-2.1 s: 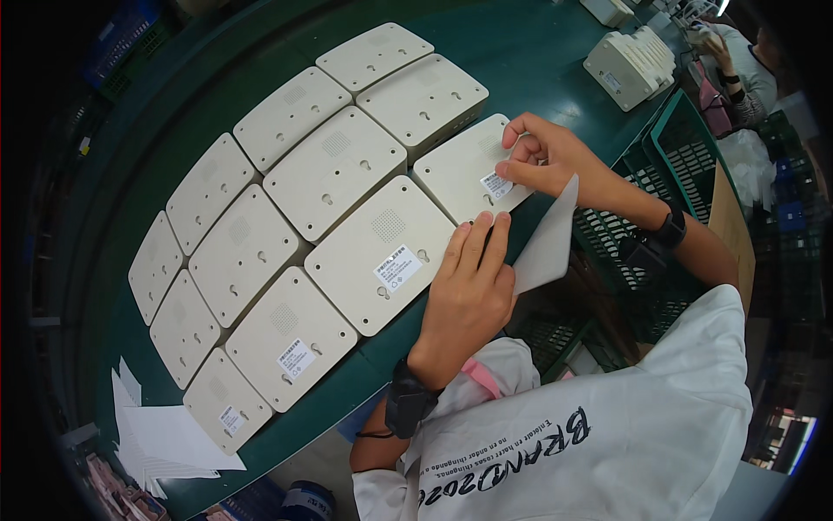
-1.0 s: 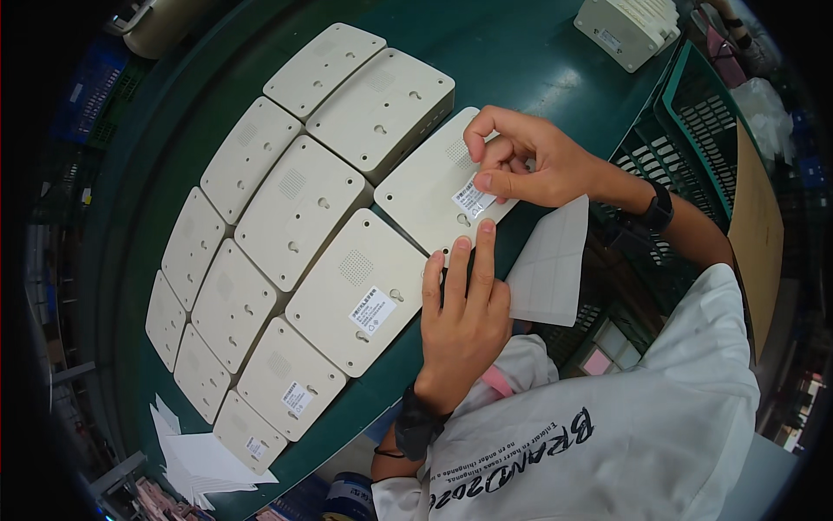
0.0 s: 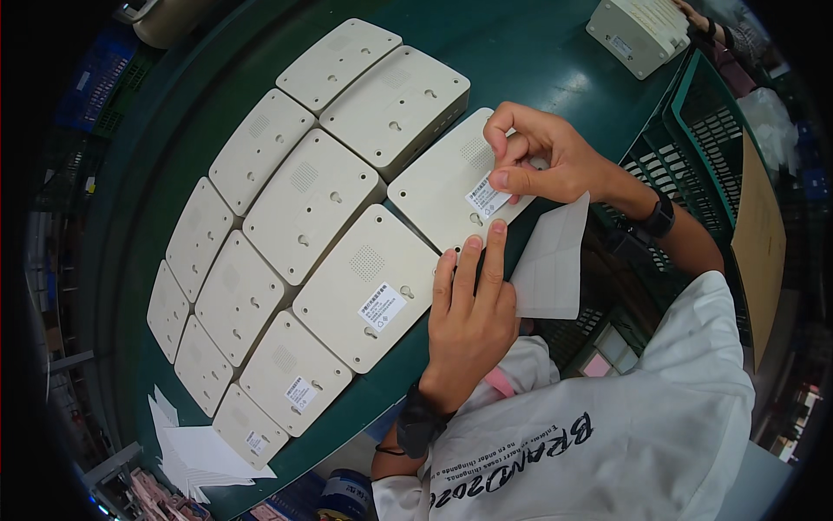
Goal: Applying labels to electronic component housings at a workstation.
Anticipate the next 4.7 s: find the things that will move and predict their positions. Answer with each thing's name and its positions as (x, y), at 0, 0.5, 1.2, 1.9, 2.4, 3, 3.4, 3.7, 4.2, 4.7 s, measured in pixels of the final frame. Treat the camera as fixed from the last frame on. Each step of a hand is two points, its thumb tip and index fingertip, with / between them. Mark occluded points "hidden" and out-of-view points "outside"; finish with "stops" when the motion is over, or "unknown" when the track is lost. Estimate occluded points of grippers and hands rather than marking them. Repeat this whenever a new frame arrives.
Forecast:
label backing sheet: (552, 263) (548, 259) (561, 283) (564, 306) (560, 305) (558, 294) (557, 290) (558, 293) (557, 294) (556, 300)
small white printed label: (488, 197) (517, 150) (487, 190) (481, 202) (478, 204) (483, 201) (483, 202) (483, 199) (492, 188) (481, 203)
left hand: (498, 287)/(489, 299) (495, 288)/(489, 299) (491, 289)/(491, 278) (486, 274)/(496, 257) (483, 274)/(493, 255) (485, 268)/(487, 258) (482, 270)/(485, 258) (482, 274)/(480, 264) (479, 275)/(478, 270) (478, 278)/(476, 273)
right hand: (495, 187)/(499, 157) (509, 150)/(512, 120) (485, 201)/(487, 173) (486, 192)/(486, 171) (485, 189)/(486, 171) (491, 175)/(494, 160) (506, 178)/(532, 175) (493, 193)/(518, 186) (495, 186)/(521, 189) (489, 197)/(510, 196)

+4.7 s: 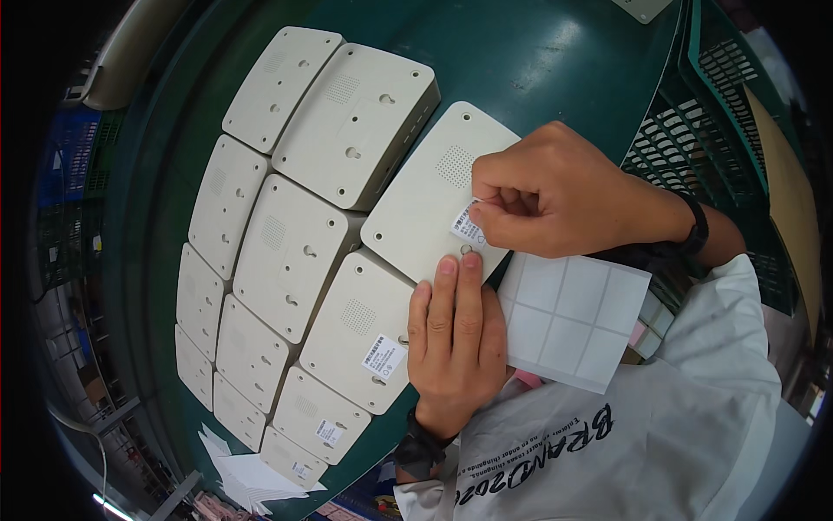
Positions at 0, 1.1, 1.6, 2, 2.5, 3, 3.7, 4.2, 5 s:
label backing sheet: (573, 318) hidden (576, 333) (574, 332) (577, 332) (576, 336) (572, 331) (569, 321) (563, 299)
right hand: (481, 215)/(507, 210) (482, 211)/(508, 209) (481, 211)/(507, 209) (481, 211)/(507, 209) (483, 212)/(511, 209) (482, 214)/(509, 208) (484, 215)/(508, 207) (482, 213)/(512, 206) (478, 205)/(516, 193)

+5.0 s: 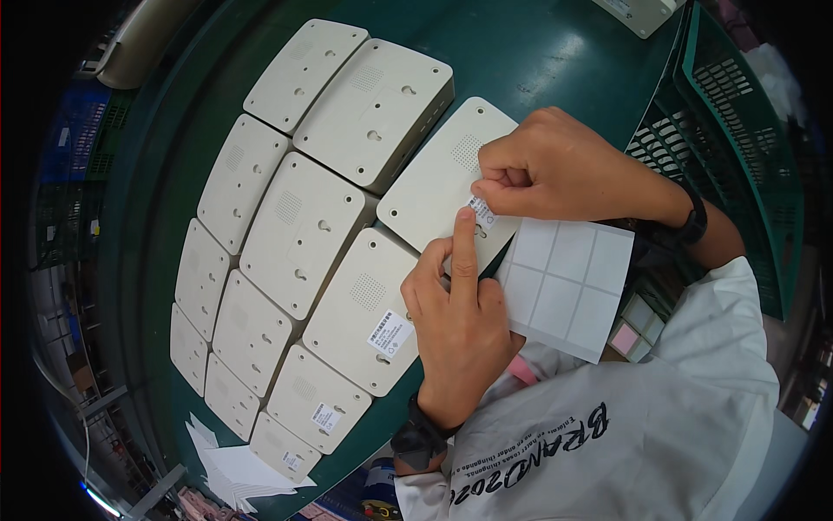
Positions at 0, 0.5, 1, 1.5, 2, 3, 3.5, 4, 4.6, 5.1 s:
label backing sheet: (564, 287) (557, 288) (557, 284) (548, 275) (561, 278) (560, 266) (532, 329) (499, 355) (468, 341) (459, 336)
left hand: (492, 302)/(478, 308) (485, 299)/(474, 309) (491, 300)/(483, 304) (489, 297)/(481, 303) (492, 298)/(486, 298) (511, 312)/(500, 313) (498, 354)/(490, 355) (494, 357)/(485, 354) (478, 353)/(465, 343) (458, 347)/(440, 339)
right hand: (487, 192)/(522, 183) (482, 189)/(528, 179) (485, 189)/(532, 173) (497, 181)/(506, 148) (496, 193)/(510, 159) (520, 176)/(519, 136) (495, 153)/(517, 133) (539, 190)/(518, 168) (668, 408)/(665, 436) outside

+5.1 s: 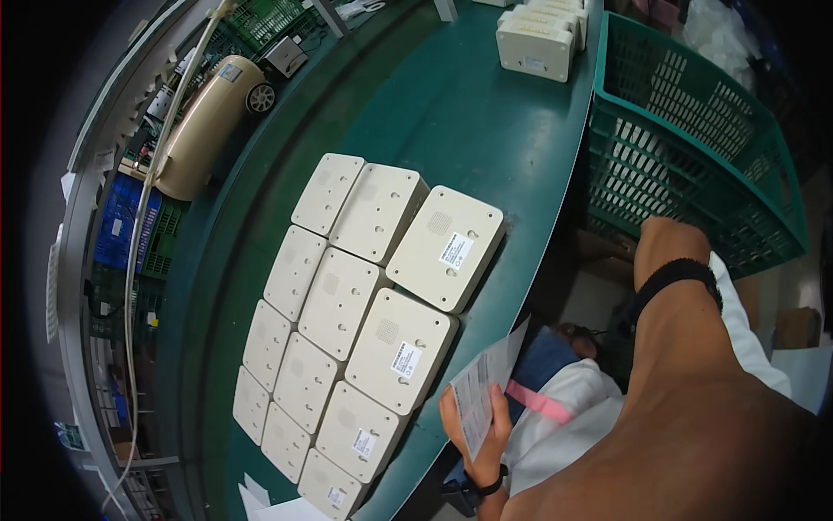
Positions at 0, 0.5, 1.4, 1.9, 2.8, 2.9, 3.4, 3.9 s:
label backing sheet: (484, 382) (434, 419) (436, 427) (438, 429) (382, 446) (385, 449) (401, 465) (406, 437)
small white printed label: hidden hidden (454, 403) (455, 405) (421, 432) (425, 437) (426, 435) hidden
left hand: (485, 391)/(468, 386) (449, 424)/(428, 412) (453, 428)/(433, 413) (454, 430)/(433, 415) (415, 460)/(390, 433) (415, 465)/(390, 437) (438, 465)/(410, 436) (420, 447)/(403, 411)
right hand: (464, 423)/(448, 427) (456, 486)/(432, 475) (453, 245)/(455, 234) (466, 224)/(441, 227) (447, 439)/(424, 419) (457, 439)/(429, 425) (434, 430)/(416, 425) (445, 404)/(431, 394)

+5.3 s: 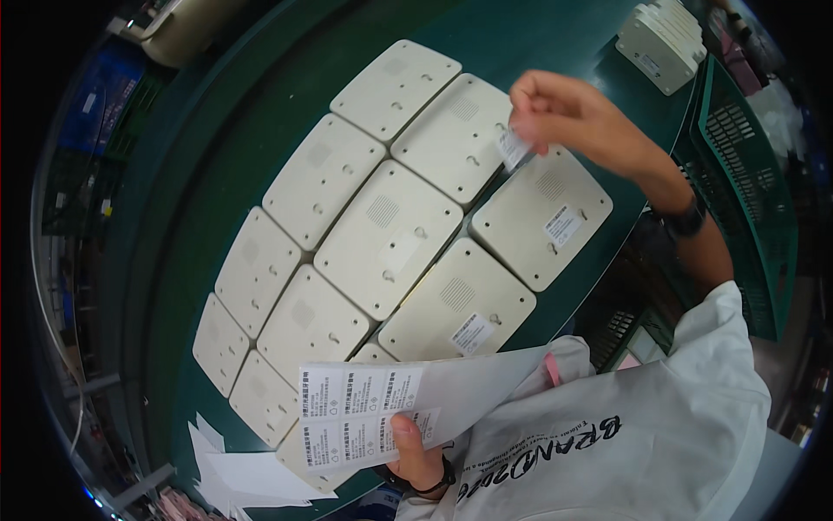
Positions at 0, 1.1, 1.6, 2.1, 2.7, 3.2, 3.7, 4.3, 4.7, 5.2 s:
label backing sheet: (410, 406) (421, 442) (425, 442) (423, 441) (414, 413) (419, 393) (401, 380) (376, 383) (376, 395) (375, 392)
small white printed label: (513, 147) (480, 138) stops
small white printed label: (422, 427) hidden hidden hidden hidden (434, 415) (430, 410) (429, 408) (420, 416) (414, 410)
left hand: (396, 427)/(374, 374) (396, 459)/(373, 424) (395, 457)/(376, 423) (393, 457)/(373, 423) (407, 433)/(374, 393) (409, 412)/(369, 374) (398, 393)/(364, 356) (389, 408)/(366, 355) (408, 407)/(383, 372) (400, 410)/(378, 376)
right hand: (508, 138)/(518, 121) (482, 150)/(467, 125) unknown

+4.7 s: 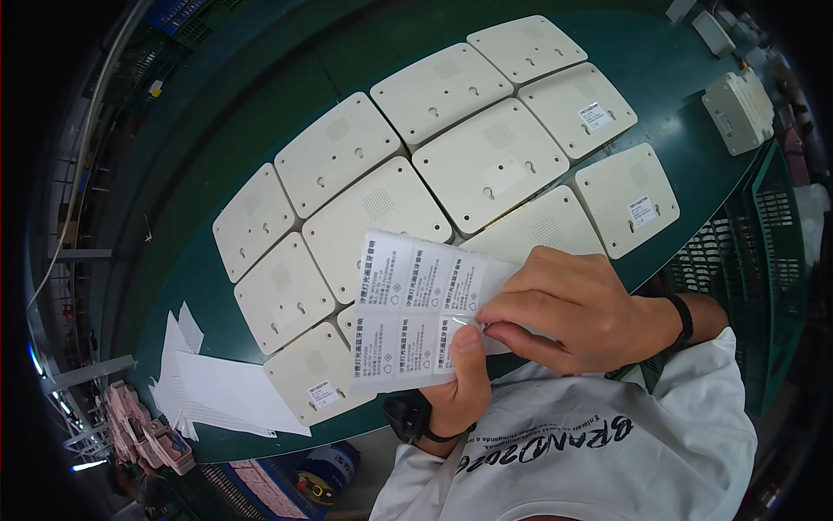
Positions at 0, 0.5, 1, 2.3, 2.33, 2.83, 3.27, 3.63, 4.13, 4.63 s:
label backing sheet: (436, 310) (433, 309) (437, 328) (434, 355) (435, 356) (435, 356) (435, 356) (438, 343) (431, 322) (414, 333)
small white printed label: (489, 339) (481, 332) (516, 167) hidden hidden (503, 175) stops
left hand: (464, 335)/(449, 289) (453, 336)/(438, 294) (384, 353)/(385, 301) (400, 383)/(387, 339) (391, 385)/(385, 340) (383, 383)/(387, 336) (394, 382)/(388, 334) (398, 371)/(398, 314) (394, 350)/(380, 299) (398, 372)/(401, 312)
right hand: (505, 327)/(496, 310) (502, 325)/(493, 313) (517, 157)/(524, 148) unknown

